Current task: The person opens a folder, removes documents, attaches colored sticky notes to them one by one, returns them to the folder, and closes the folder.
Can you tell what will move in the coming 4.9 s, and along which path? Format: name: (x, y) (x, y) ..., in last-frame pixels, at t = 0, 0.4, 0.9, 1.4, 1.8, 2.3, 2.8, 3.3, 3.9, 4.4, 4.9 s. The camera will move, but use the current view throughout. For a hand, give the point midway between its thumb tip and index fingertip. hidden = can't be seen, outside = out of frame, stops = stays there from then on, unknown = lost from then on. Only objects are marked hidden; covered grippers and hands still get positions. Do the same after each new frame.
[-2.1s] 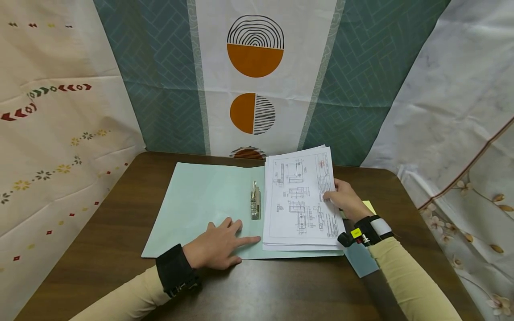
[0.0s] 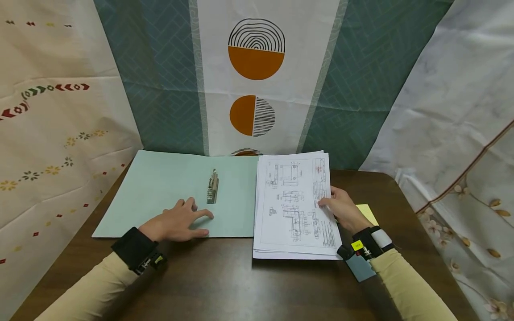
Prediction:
stack of technical drawings: (295, 205) (281, 222) (279, 234) stops
right hand: (316, 193) (301, 209) (297, 220) (296, 219) (310, 210) (322, 201) (337, 192) (328, 212) (328, 198) (328, 201) (327, 207)

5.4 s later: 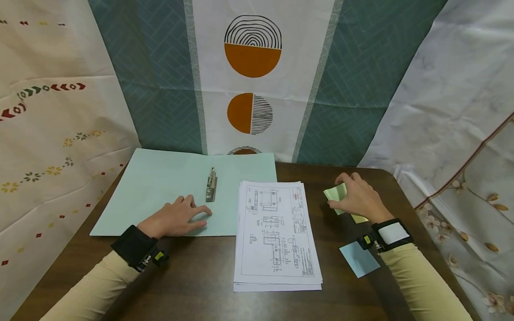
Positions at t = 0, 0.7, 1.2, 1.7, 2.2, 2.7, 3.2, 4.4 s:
green sticky note pad: (337, 197) (331, 190) (310, 191) (301, 191) (287, 191) (279, 190) (269, 192) (269, 192)
left hand: (205, 221) (204, 207) (223, 187) (233, 187) (237, 185) (243, 185) (246, 180) (262, 185)
right hand: (331, 193) (326, 185) (306, 187) (297, 187) (283, 186) (274, 187) (265, 189) (261, 187)

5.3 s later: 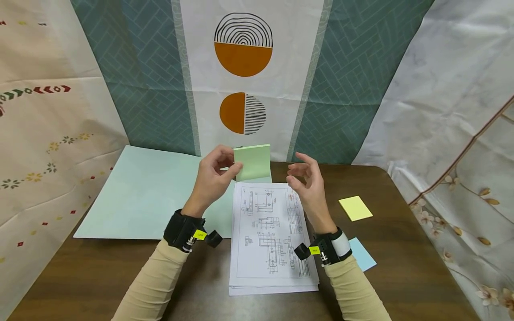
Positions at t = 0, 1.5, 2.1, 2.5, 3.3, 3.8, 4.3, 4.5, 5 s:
green sticky note pad: (252, 163) (270, 181) (263, 180) (258, 171) (265, 176) (264, 178) (249, 162) (251, 164) (269, 181)
left hand: (238, 162) (247, 173) (247, 184) (244, 178) (252, 181) (252, 182) (240, 170) (242, 172) (260, 195)
right hand: (290, 166) (278, 184) (276, 178) (278, 170) (273, 179) (272, 178) (284, 170) (282, 172) (269, 181)

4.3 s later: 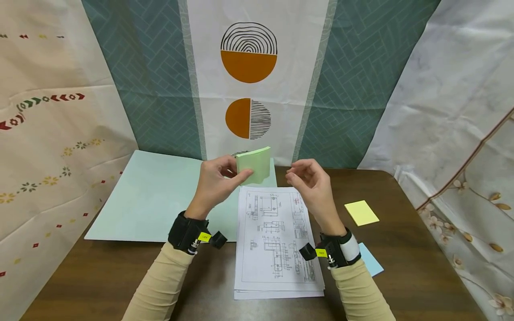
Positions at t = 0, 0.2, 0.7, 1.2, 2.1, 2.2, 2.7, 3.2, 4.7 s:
green sticky note pad: (254, 166) (256, 167) (274, 184) (274, 188) (266, 177) (266, 177) (263, 177) (263, 177) (219, 172)
single green sticky note: hidden hidden hidden hidden (287, 182) (287, 182) (290, 181) (291, 182) (304, 177)
left hand: (245, 174) (247, 176) (264, 198) (263, 199) (257, 185) (257, 184) (253, 182) (250, 181) (210, 173)
right hand: (288, 173) (287, 175) (274, 184) (276, 184) (282, 178) (281, 180) (286, 178) (287, 179) (304, 177)

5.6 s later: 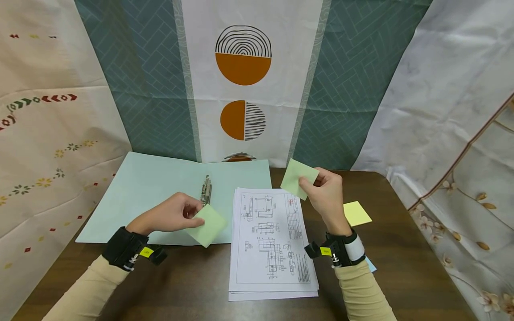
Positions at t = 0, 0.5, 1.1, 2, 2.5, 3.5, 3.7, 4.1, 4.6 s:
green sticky note pad: (206, 225) (199, 262) stops
left hand: (195, 225) (191, 255) (194, 257) (193, 257) (208, 222) (227, 183) stops

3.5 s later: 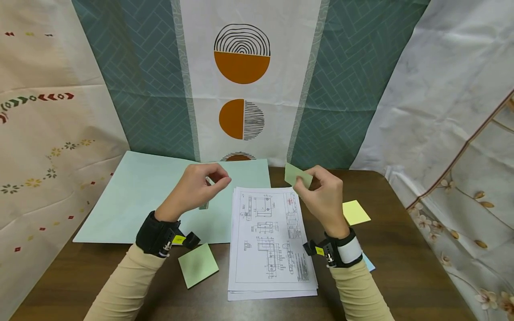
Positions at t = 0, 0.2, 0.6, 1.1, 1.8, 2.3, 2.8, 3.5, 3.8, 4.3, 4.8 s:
single green sticky note: (298, 177) (296, 177) (295, 176) (293, 175) (283, 179) (276, 181) (270, 186) (271, 182) (267, 180) (259, 183) (265, 194)
left hand: (226, 182) (226, 182) (226, 183) (228, 184) (243, 182) (259, 183) (257, 182) (251, 181) (242, 178) (236, 179) (245, 188)
right hand: (298, 180) (298, 181) (299, 180) (298, 180) (284, 184) (278, 188) (273, 189) (274, 185) (286, 176) (298, 170) (286, 178)

